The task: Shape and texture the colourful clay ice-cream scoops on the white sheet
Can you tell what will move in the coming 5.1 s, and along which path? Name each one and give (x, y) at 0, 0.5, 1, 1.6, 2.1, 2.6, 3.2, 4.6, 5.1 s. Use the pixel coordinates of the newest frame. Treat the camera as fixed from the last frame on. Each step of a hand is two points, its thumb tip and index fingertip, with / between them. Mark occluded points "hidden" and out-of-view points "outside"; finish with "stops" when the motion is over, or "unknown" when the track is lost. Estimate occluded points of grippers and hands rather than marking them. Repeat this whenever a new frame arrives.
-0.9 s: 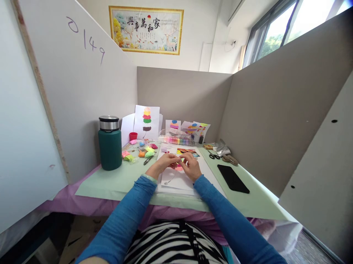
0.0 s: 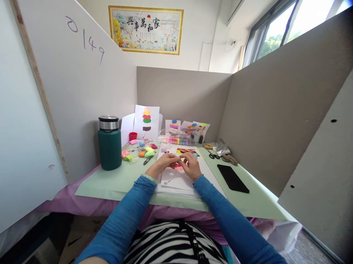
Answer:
small pale clay piece: (181, 159) (181, 159) (181, 159) (181, 158) (178, 159) (177, 162) (176, 165) hidden hidden
left hand: (181, 158)/(179, 163) (181, 159)/(179, 163) (182, 158)/(180, 163) (183, 157)/(179, 163) (180, 154)/(178, 162) (178, 156)/(175, 162) (177, 163)/(176, 165) (172, 163)/(172, 166) (172, 163)/(171, 166)
right hand: (180, 160)/(179, 158) (179, 160)/(179, 159) (179, 160)/(179, 159) (179, 159)/(179, 159) (179, 161)/(178, 160) (178, 163)/(177, 163) (177, 167)/(176, 165) (176, 169)/(175, 168) (175, 171)/(175, 170)

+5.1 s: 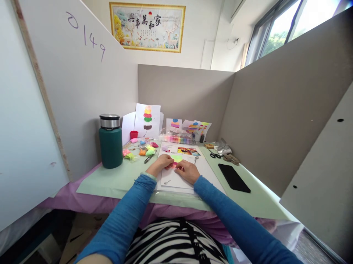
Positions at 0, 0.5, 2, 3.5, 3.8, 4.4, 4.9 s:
thin clay sculpting tool: (196, 158) (196, 158) (192, 167) (207, 148) (197, 159) stops
left hand: (173, 162)/(172, 164) (173, 162)/(173, 164) (172, 168)/(178, 167) (173, 169)/(177, 165) (172, 168)/(177, 165) (179, 178)/(178, 171) (181, 178)/(177, 173)
right hand: (176, 170)/(176, 169) (177, 168)/(176, 167) (194, 168)/(192, 172) (201, 146)/(200, 150) (198, 151)/(197, 158) stops

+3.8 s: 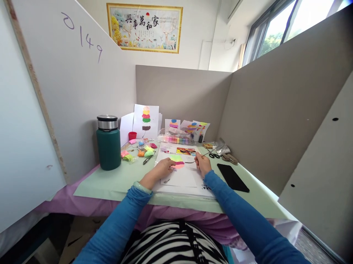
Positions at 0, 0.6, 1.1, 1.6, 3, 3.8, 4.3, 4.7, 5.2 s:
thin clay sculpting tool: (196, 159) (198, 159) (198, 160) (198, 159) (198, 159) (199, 158) (191, 154) (190, 156) (187, 156)
left hand: (172, 169)/(177, 166) (179, 178)/(177, 172) (181, 179)/(177, 173) (176, 176)/(176, 170) (177, 176)/(173, 173) (177, 177)/(176, 167) (165, 158)/(164, 159) (166, 162)/(167, 162) (166, 163)/(167, 162)
right hand: (197, 151)/(196, 158) (198, 151)/(198, 158) (198, 152)/(197, 159) (198, 152)/(198, 159) (198, 152)/(197, 159) (198, 151)/(196, 158) (185, 157)/(187, 165) (182, 158)/(182, 162) (179, 163)/(179, 167)

